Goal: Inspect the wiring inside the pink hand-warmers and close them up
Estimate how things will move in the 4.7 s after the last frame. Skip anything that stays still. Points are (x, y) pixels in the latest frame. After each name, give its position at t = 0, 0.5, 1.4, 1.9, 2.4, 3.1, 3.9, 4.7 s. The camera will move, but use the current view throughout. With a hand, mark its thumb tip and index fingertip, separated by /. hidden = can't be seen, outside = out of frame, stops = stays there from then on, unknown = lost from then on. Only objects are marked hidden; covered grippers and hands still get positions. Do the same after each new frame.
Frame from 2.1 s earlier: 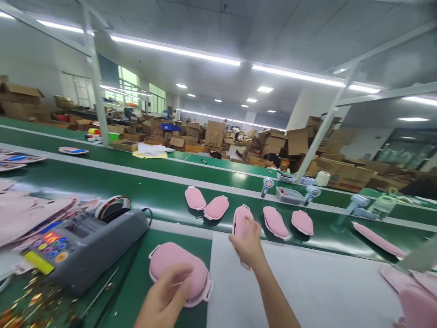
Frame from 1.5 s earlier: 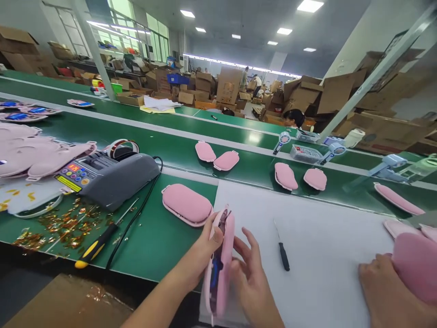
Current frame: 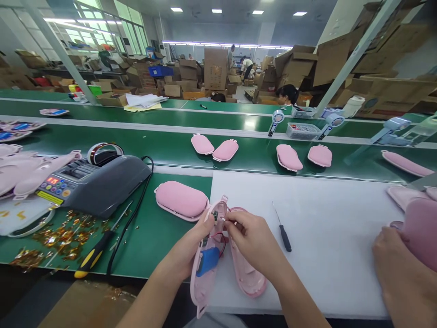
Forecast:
pink hand-warmer: (224, 255) (225, 253) (228, 248) (231, 250) (229, 249) (229, 251) (230, 255) (213, 249)
left hand: (217, 212)/(224, 205) (214, 210)/(224, 205) (215, 217)/(225, 201) (216, 212)/(225, 202) (212, 211)/(223, 203) (213, 218)/(228, 202) (216, 214)/(224, 199) (197, 224)/(200, 195)
right hand: (229, 223)/(220, 232) (221, 224)/(224, 232) (226, 223)/(226, 230) (230, 219)/(231, 228) (237, 214)/(234, 225) (231, 231)/(227, 235) (229, 226)/(233, 234) (225, 233)/(229, 215)

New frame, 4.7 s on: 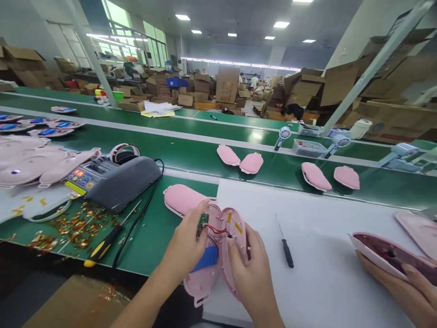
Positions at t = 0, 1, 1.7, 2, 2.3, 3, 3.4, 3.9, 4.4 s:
pink hand-warmer: (217, 252) (206, 241) (202, 243) (199, 245) (199, 247) (195, 255) (197, 256) (199, 258) (201, 261)
left hand: (204, 226)/(208, 200) (192, 229)/(207, 214) (192, 225)/(209, 214) (201, 224)/(205, 229) (193, 227)/(199, 200) (198, 223)/(201, 204) (206, 227)/(202, 201) unknown
right hand: (229, 238)/(234, 222) (217, 242)/(223, 220) (214, 237)/(215, 219) (215, 236)/(214, 217) (206, 237)/(211, 220) (208, 241)/(204, 229) (197, 261)/(198, 237) unknown

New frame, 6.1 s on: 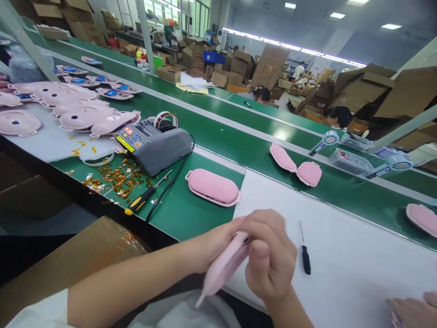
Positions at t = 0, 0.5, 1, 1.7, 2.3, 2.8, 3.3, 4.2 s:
pink hand-warmer: (225, 264) (250, 243) (241, 244) (241, 233) (255, 183) (264, 154) stops
pink hand-warmer: (213, 187) (213, 187) (213, 187) (213, 187) (213, 187) (217, 183) (233, 221) (233, 231)
right hand: (262, 249)/(242, 242) (260, 241)/(266, 232) (260, 242)/(257, 238) (265, 239)/(256, 233) unknown

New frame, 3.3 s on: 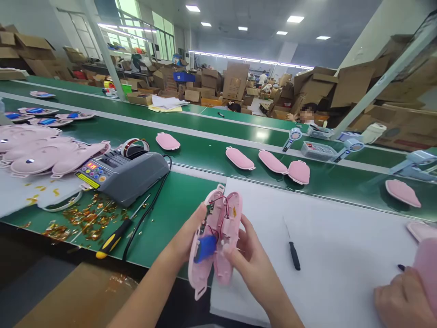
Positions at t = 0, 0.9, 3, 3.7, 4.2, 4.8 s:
pink hand-warmer: (216, 237) (219, 247) (223, 251) (227, 258) (228, 257) (224, 246)
right hand: (224, 242)/(231, 213) (230, 242)/(226, 234) (241, 211)/(240, 215) (234, 231)/(237, 235) (232, 228)/(237, 236) (250, 212)/(251, 197)

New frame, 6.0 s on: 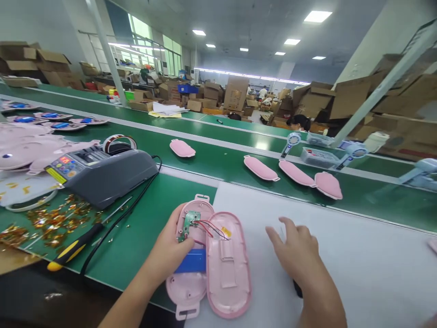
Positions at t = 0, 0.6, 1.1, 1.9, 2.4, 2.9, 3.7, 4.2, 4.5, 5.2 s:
pink hand-warmer: (208, 261) (208, 259) (206, 260) (205, 261) (207, 261) (209, 260) (211, 260) (212, 264) (212, 265) (207, 281)
small black screwdriver: (297, 286) (269, 277) (223, 272) (215, 267) (214, 269) (222, 273) (227, 292) (283, 272) (288, 286) (288, 286)
left hand: (194, 237)/(195, 205) (194, 237)/(193, 205) (190, 242)/(190, 206) (192, 245)/(193, 207) (195, 242)/(196, 207) (194, 242)/(194, 205) (196, 242)/(194, 205) (195, 241)/(194, 207) (193, 242)/(194, 207) (185, 257)/(210, 236)
right hand: (268, 225)/(275, 221) (277, 294)/(253, 271) (215, 255)/(215, 263) (208, 251)/(209, 266) (207, 250)/(208, 265) (215, 252)/(215, 268) (216, 262)/(214, 282) (272, 270)/(266, 260) (270, 282)/(272, 251) unknown

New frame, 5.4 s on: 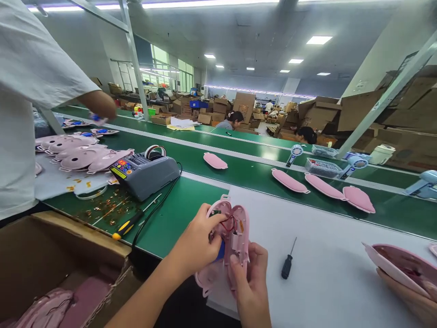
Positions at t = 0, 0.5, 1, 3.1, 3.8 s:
pink hand-warmer: (225, 246) (221, 244) (219, 241) (206, 291) (235, 246)
left hand: (216, 233)/(230, 222) (216, 225)/(223, 223) (220, 224)/(224, 229) outside/(234, 251) (219, 246)/(222, 229)
right hand: (239, 256)/(241, 249) (238, 251)/(238, 235) (233, 244)/(232, 227) (226, 226)/(217, 265) (282, 230)/(263, 245)

